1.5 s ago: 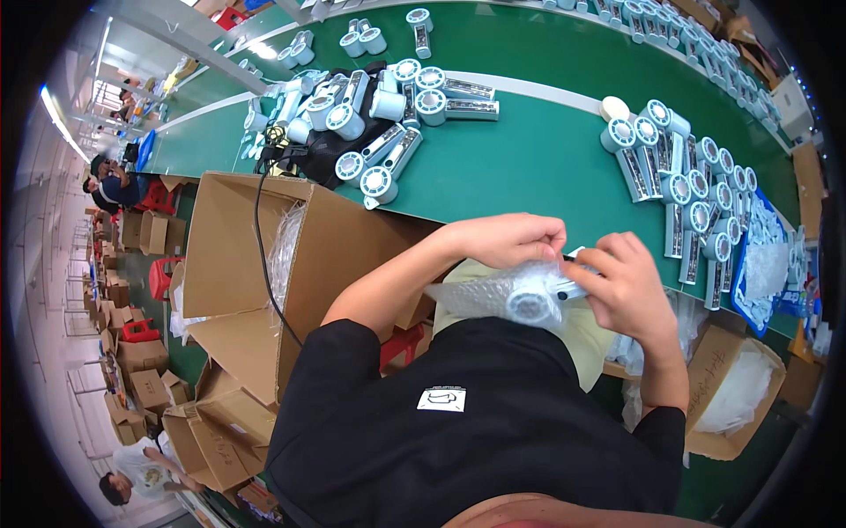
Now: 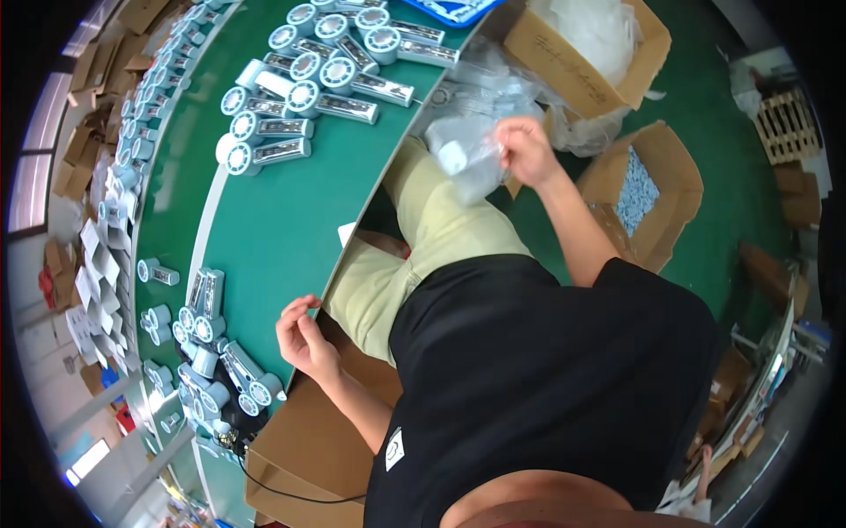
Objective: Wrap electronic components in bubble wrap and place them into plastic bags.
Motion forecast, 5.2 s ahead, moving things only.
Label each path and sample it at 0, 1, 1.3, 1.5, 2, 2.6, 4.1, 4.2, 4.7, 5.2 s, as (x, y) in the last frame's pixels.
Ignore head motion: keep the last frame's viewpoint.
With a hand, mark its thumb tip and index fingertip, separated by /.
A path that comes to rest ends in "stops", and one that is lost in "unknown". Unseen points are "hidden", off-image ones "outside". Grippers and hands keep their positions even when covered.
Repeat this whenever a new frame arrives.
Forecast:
light blue handheld fan in bubble wrap: (465, 156) (452, 81) hidden hidden hidden hidden hidden hidden hidden hidden
light blue handheld fan: (157, 317) (157, 317) (157, 317) (157, 317) (157, 317) (157, 317) (166, 233) (165, 233) (190, 217) (237, 203)
light blue handheld fan: (156, 331) (156, 331) (156, 331) (156, 331) (156, 331) hidden (157, 254) (155, 251) (167, 227) (211, 218)
left hand: (306, 316)/(305, 305) (298, 312)/(302, 308) (308, 311)/(312, 306) (311, 307)/(314, 302) (297, 301)/(298, 296) (163, 255)/(143, 267) (182, 230)/(161, 232) (183, 230)/(162, 230) (215, 230)/(187, 212) (270, 221)/(238, 198)
right hand: (499, 139)/(492, 149) (469, 62)/(463, 66) (465, 73)/(463, 77) (451, 87)/(454, 77) (432, 137)/(434, 135) (410, 160)/(408, 147) (400, 163)/(400, 143) stops

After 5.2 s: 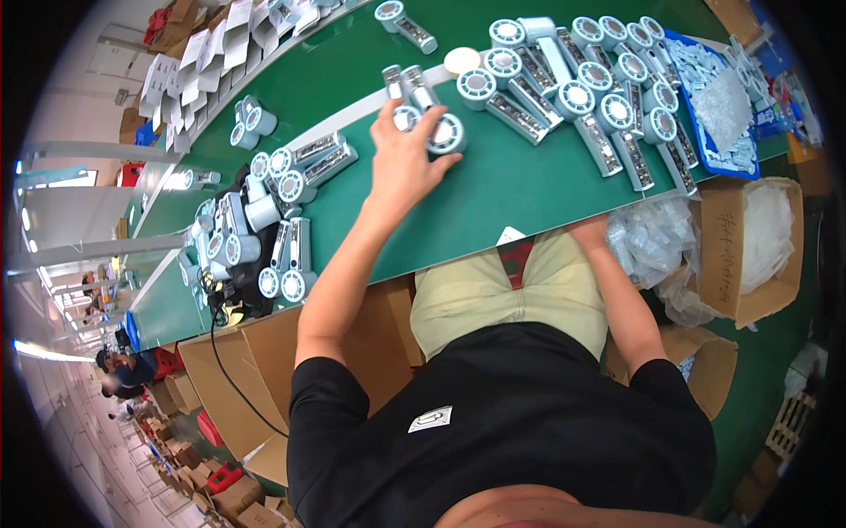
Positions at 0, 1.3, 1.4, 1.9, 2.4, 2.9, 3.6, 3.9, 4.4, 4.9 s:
light blue handheld fan: (435, 115) (466, 128) stops
light blue handheld fan: (400, 103) (431, 118) stops
pair of light blue handheld fans: (251, 123) (283, 96) (303, 82) (380, 109) (385, 138) (383, 146) (389, 136) stops
light blue handheld fan: (403, 25) (403, 25) (403, 25) (403, 25) (403, 25) (403, 25) (403, 25) (403, 25) (403, 25) outside
light blue handheld fan: (198, 178) (198, 178) (198, 178) (198, 178) (198, 178) (198, 178) (198, 178) (198, 178) (234, 128) (247, 115)
left hand: (450, 158)/(444, 113) (298, 102)/(277, 91) (322, 96)/(303, 79) (403, 137)/(387, 102) (411, 178)/(401, 136) (431, 176)/(415, 137) (344, 98)/(326, 89) (271, 116)/(253, 122) (268, 123)/(260, 121) (288, 106)/(284, 106)
right hand: (563, 208)/(575, 193) (562, 209)/(576, 191) (562, 208)/(576, 192) (565, 208)/(577, 194) (565, 212)/(576, 192) (581, 208)/(589, 188) (580, 213)/(588, 197) (572, 221)/(577, 208) (550, 77)/(540, 79) (543, 0)/outside

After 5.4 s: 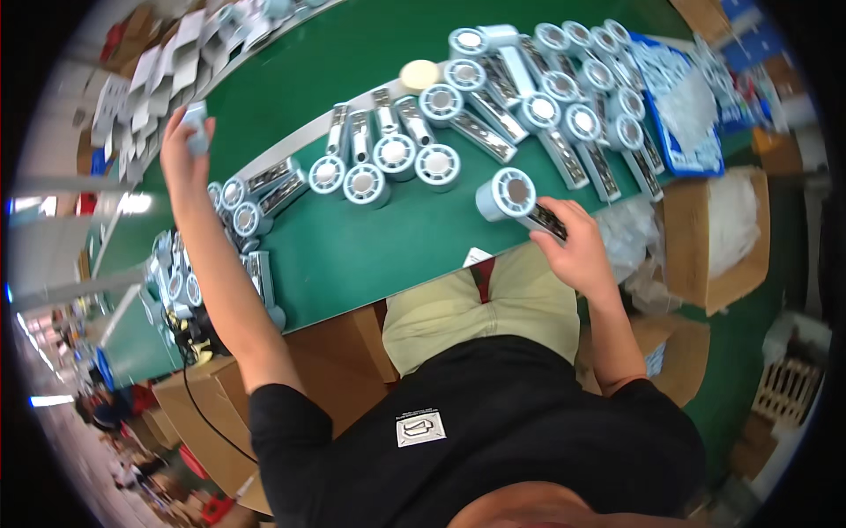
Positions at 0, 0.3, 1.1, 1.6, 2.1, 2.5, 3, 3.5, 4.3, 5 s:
light blue handheld fan: (428, 147) (428, 147) (428, 147) (428, 147) (428, 147) (428, 147) (428, 147) (452, 184) (465, 289) (445, 270)
light blue handheld fan: (521, 203) (552, 182) (554, 163) stops
light blue handheld fan: (196, 128) (429, 224) (544, 203) (544, 194) stops
clear bubble wrap bag: (686, 108) (686, 108) (686, 108) (686, 108) (697, 92) (485, 270) (327, 277) (353, 270) (360, 273) (362, 253)
left hand: (193, 130)/(189, 110) (426, 288)/(451, 267) (553, 245)/(568, 219) (438, 275)/(447, 269) (418, 295)/(427, 290) (438, 288)/(433, 253) (311, 345)/(290, 327) (401, 271)/(392, 263) (398, 280)/(392, 263) (410, 280)/(405, 255)
right hand: (540, 235)/(538, 201) (554, 215)/(567, 193) (572, 240)/(580, 222) (604, 192)/(609, 176) (693, 121)/(695, 105) (540, 267)/(525, 237) (450, 214)/(444, 179) (460, 220)/(460, 174) (494, 308)/(476, 270) (472, 288)/(460, 243)

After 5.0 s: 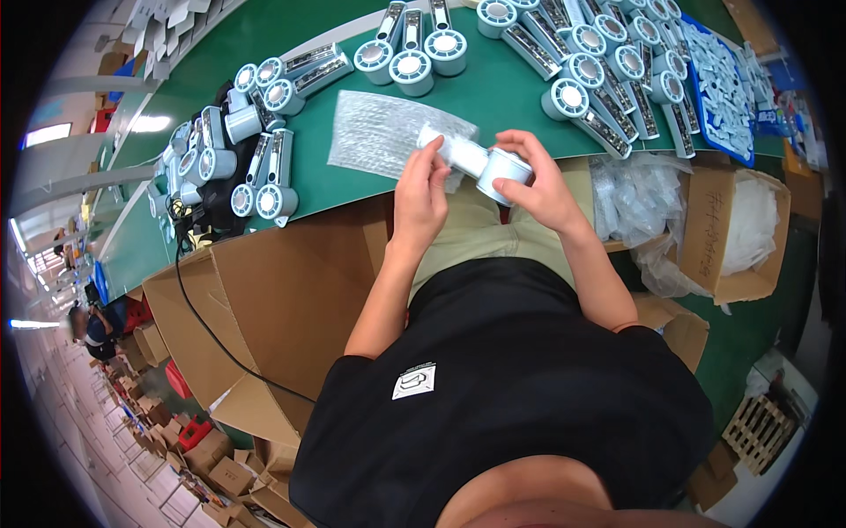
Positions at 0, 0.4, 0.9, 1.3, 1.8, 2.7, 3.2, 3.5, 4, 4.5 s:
light blue handheld fan: (478, 162) (488, 168) (502, 151) (515, 156) (497, 165) (573, 199) (614, 200) (672, 158) hidden hidden
clear bubble wrap bag: (394, 137) (404, 154) (486, 194) (496, 166) (496, 177) (553, 193) (618, 202) (679, 164) hidden hidden
left hand: (439, 172)/(439, 142) (438, 158)/(442, 118) (489, 192)/(493, 120) (501, 202)/(465, 127) (460, 198)/(431, 158) (536, 193)/(511, 176) (497, 193)/(497, 196) (485, 215)/(487, 211) (469, 225)/(467, 223) (456, 212)/(453, 214)
right hand: (503, 187)/(496, 142) (498, 193)/(492, 125) (525, 176)/(515, 76) (529, 198)/(523, 94) (516, 198)/(524, 146) (556, 211)/(573, 186) (641, 207)/(628, 198) (694, 169)/(681, 168) (662, 99)/(653, 92) (678, 92)/(660, 73)

